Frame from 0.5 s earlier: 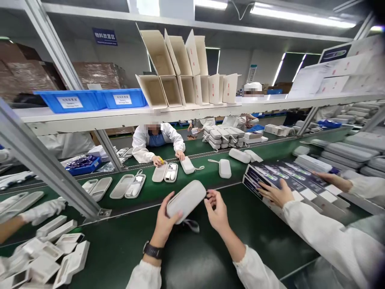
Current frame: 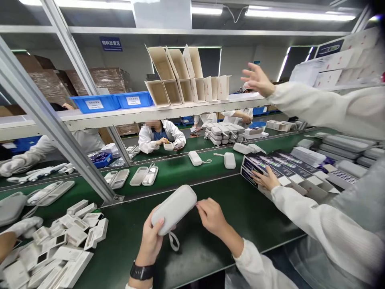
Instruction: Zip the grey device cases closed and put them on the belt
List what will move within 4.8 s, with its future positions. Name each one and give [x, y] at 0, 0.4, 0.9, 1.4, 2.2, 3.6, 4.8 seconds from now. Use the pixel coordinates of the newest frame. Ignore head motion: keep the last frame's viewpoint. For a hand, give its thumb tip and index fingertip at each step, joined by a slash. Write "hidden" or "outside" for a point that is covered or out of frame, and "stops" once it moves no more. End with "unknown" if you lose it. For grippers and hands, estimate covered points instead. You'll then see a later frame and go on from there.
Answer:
grey zip case: [174, 209] [165, 246] [173, 220] [170, 236] [174, 249] [234, 152] [234, 152]
grey zip case: [144, 175] [144, 175] [144, 175] [144, 175] [144, 175] [171, 177] [194, 230]
left hand: [163, 218]/[161, 206] [151, 257]/[166, 234] [163, 208]/[163, 207] [172, 239]/[176, 228] [178, 260]/[187, 241] [168, 173]/[170, 172] [197, 230]/[194, 220]
right hand: [200, 206]/[197, 211] [191, 221]/[191, 226] [192, 227]/[192, 234] [189, 227]/[192, 231] [189, 227]/[182, 223] [184, 190]/[183, 189] [209, 221]/[209, 223]

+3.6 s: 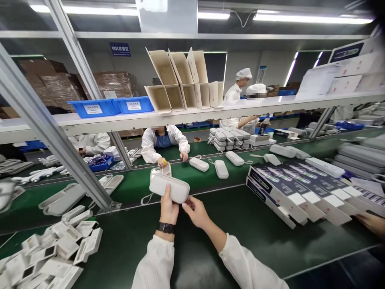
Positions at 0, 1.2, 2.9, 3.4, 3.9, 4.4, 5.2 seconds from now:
grey zip case: [170, 188] [199, 265] [219, 166] stops
grey zip case: [108, 185] [108, 185] [143, 174] [154, 186] [153, 211] [152, 233] outside
left hand: [167, 183]/[169, 180] [197, 254]/[193, 239] unknown
right hand: [184, 202]/[183, 200] [211, 244]/[210, 245] [153, 181]/[160, 177] [169, 188]/[164, 184] [167, 223]/[166, 226] [182, 232]/[181, 236] [190, 247]/[190, 253]

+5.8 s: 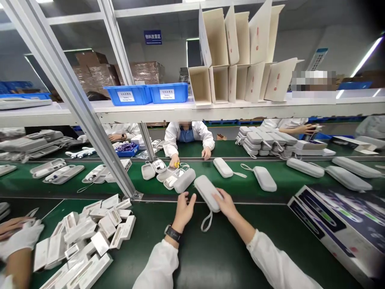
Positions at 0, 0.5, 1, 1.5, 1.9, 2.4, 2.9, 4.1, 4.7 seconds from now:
grey zip case: [208, 193] [316, 182] stops
grey zip case: [184, 180] [191, 177] [206, 180] stops
grey zip case: [153, 169] [153, 169] [166, 169] [166, 212] outside hidden hidden [206, 174] [223, 170]
grey zip case: [96, 174] [96, 174] [96, 174] [96, 174] [96, 174] [96, 174] [96, 174] [96, 174] [159, 171]
left hand: [192, 194]/[190, 194] [172, 177]/[173, 178] [162, 172]/[162, 172] [151, 206]/[160, 201] [177, 226]/[177, 214] [174, 243]/[171, 222] [181, 243]/[177, 234] [166, 181]/[166, 182] [158, 179]/[149, 174]
right hand: [212, 192]/[212, 189] [195, 185]/[197, 178] [180, 195]/[180, 194] [192, 197]/[180, 199] [212, 217]/[198, 216] [197, 262]/[190, 265] [219, 257]/[215, 260] [210, 176]/[218, 172] [194, 199]/[194, 191]

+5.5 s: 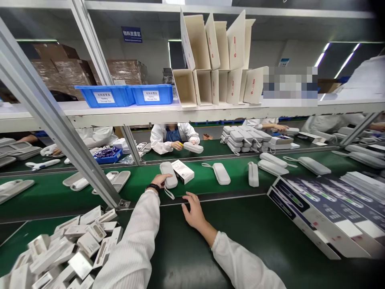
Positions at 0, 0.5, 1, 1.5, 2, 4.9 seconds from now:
grey zip case: [168, 174] [171, 261] outside outside outside hidden
left hand: [170, 171]/[169, 174] [178, 227]/[174, 210] [181, 245]/[187, 223] [177, 262]/[185, 240] [174, 275]/[177, 257] unknown
right hand: [185, 204]/[183, 198] [188, 222]/[195, 220] [205, 230]/[211, 230] [208, 245]/[207, 246] [205, 256]/[202, 256] unknown

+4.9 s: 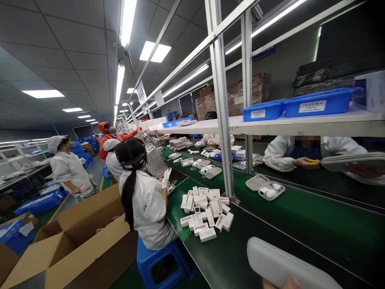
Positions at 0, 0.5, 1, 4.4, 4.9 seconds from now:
grey zip case: [265, 187] [265, 187] [265, 187] [254, 273] [278, 286]

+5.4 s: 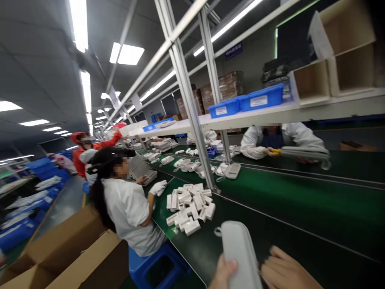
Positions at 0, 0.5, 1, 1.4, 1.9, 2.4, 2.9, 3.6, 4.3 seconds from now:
grey zip case: [241, 257] [248, 266] [253, 262] [259, 254] [268, 259] [290, 284] outside outside outside
left hand: [229, 261]/[237, 254] [245, 264]/[253, 258] [250, 254]/[260, 256] [260, 257]/[267, 250] [266, 258]/[276, 243] [289, 263]/[292, 245] outside outside outside
right hand: [264, 275]/[271, 288] [268, 261]/[278, 269] [272, 257]/[282, 263] [284, 236]/[292, 245] [291, 240]/[298, 246] [318, 266]/[324, 277] outside outside outside

